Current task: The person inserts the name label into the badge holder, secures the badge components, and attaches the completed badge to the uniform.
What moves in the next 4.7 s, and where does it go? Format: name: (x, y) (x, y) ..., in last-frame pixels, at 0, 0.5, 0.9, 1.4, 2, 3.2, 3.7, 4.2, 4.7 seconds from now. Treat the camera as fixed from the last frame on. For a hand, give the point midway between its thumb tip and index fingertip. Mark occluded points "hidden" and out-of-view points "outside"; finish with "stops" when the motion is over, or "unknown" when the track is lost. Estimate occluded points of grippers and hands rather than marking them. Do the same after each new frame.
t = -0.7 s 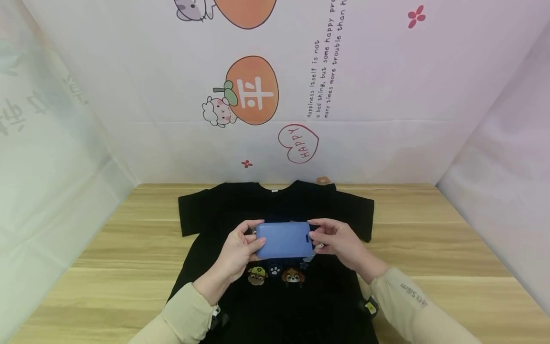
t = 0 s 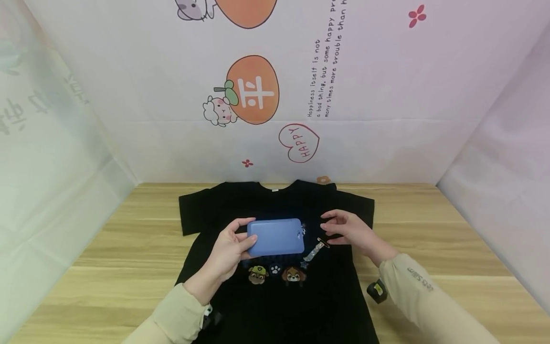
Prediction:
blue badge holder: (276, 237) (268, 239) (264, 240) (262, 241) (263, 242) (268, 237) (272, 235) stops
metal badge clip with pin and clear strap: (318, 247) (318, 247) (318, 247) (316, 251) (314, 252) (311, 232) (307, 230) stops
left hand: (262, 227) (255, 229) (251, 231) (248, 231) (249, 232) (254, 229) stops
right hand: (328, 221) (326, 226) (323, 230) (321, 238) (317, 243) (319, 225) (319, 219) (315, 218) (313, 220)

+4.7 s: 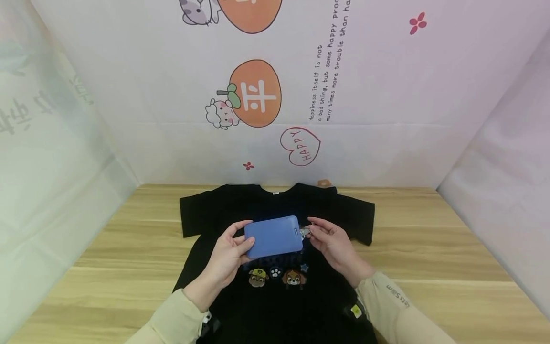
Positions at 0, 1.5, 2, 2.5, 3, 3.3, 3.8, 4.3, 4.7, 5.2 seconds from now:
blue badge holder: (273, 237) (284, 242) (281, 247) (281, 253) (280, 258) (279, 261) (277, 267) stops
metal badge clip with pin and clear strap: (306, 232) (292, 226) (289, 230) (291, 231) (290, 233) (290, 235) (290, 239) (287, 242) stops
left hand: (259, 229) (266, 233) (282, 229) (291, 237) (293, 241) (293, 244) (294, 247) (291, 252) stops
right hand: (314, 222) (303, 215) (299, 217) (299, 218) (295, 222) (294, 224) (295, 227) (291, 232) stops

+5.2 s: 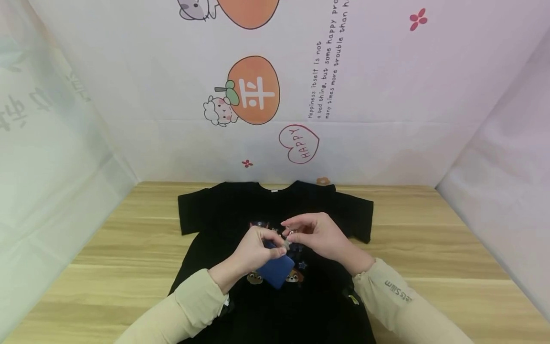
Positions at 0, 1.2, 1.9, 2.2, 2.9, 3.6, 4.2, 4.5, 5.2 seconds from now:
blue badge holder: (275, 267) (283, 262) (293, 263) (295, 264) (299, 285) (295, 276) (296, 275) (297, 277) (310, 273)
metal badge clip with pin and clear strap: (286, 243) (291, 228) (299, 231) (301, 233) (310, 242) (308, 244) (306, 236) stops
left hand: (292, 251) (295, 240) (304, 242) (307, 244) (313, 254) (317, 252) (315, 251) (316, 252) (306, 228)
right hand: (289, 232) (305, 225) (312, 225) (312, 227) (316, 240) (318, 239) (320, 235) (319, 236) (320, 230)

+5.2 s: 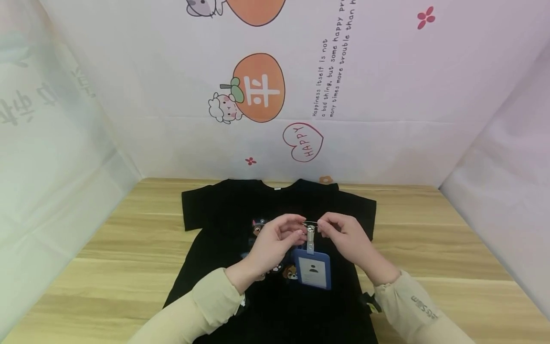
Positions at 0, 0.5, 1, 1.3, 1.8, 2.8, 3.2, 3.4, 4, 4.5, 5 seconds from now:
blue badge holder: (313, 270) (312, 270) (308, 278) (308, 281) (308, 277) (312, 277) (312, 279) (312, 280) (310, 279) (310, 277) (312, 274)
left hand: (310, 226) (310, 225) (308, 228) (308, 231) (310, 227) (311, 224) (316, 228) (318, 229) (319, 231) (317, 231) (322, 231)
right hand: (323, 228) (320, 228) (316, 229) (316, 231) (319, 229) (335, 214) (337, 212) (334, 218) (334, 228) stops

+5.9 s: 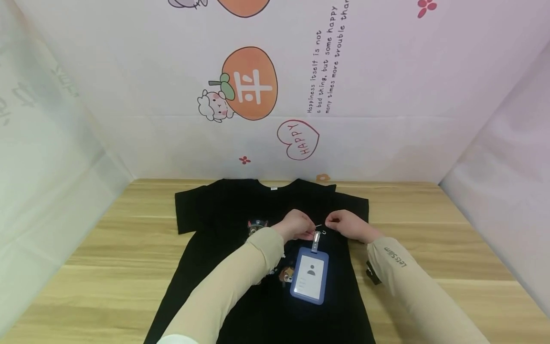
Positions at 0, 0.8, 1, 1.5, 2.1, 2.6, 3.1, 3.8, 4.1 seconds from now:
blue badge holder: (309, 275) (308, 272) (309, 271) (312, 271) (310, 272) (312, 272) (314, 270) (314, 269) (324, 270)

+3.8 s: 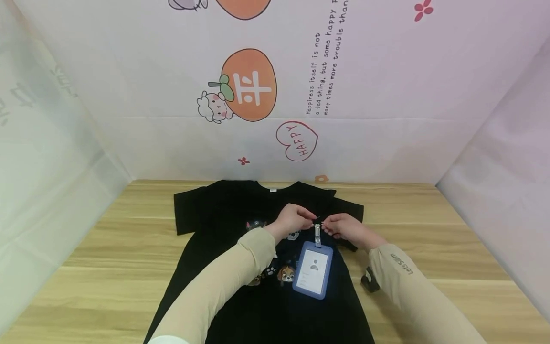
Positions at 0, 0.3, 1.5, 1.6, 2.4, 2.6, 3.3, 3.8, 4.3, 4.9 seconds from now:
blue badge holder: (313, 269) (323, 270) (333, 273) stops
left hand: (319, 221) (319, 222) (318, 227) (318, 227) (318, 226) (318, 226) (317, 228) (318, 227) (314, 219) (272, 214)
right hand: (328, 226) (327, 224) (326, 226) (326, 226) (327, 227) (327, 226) (326, 227) (327, 226) (329, 228) (341, 223)

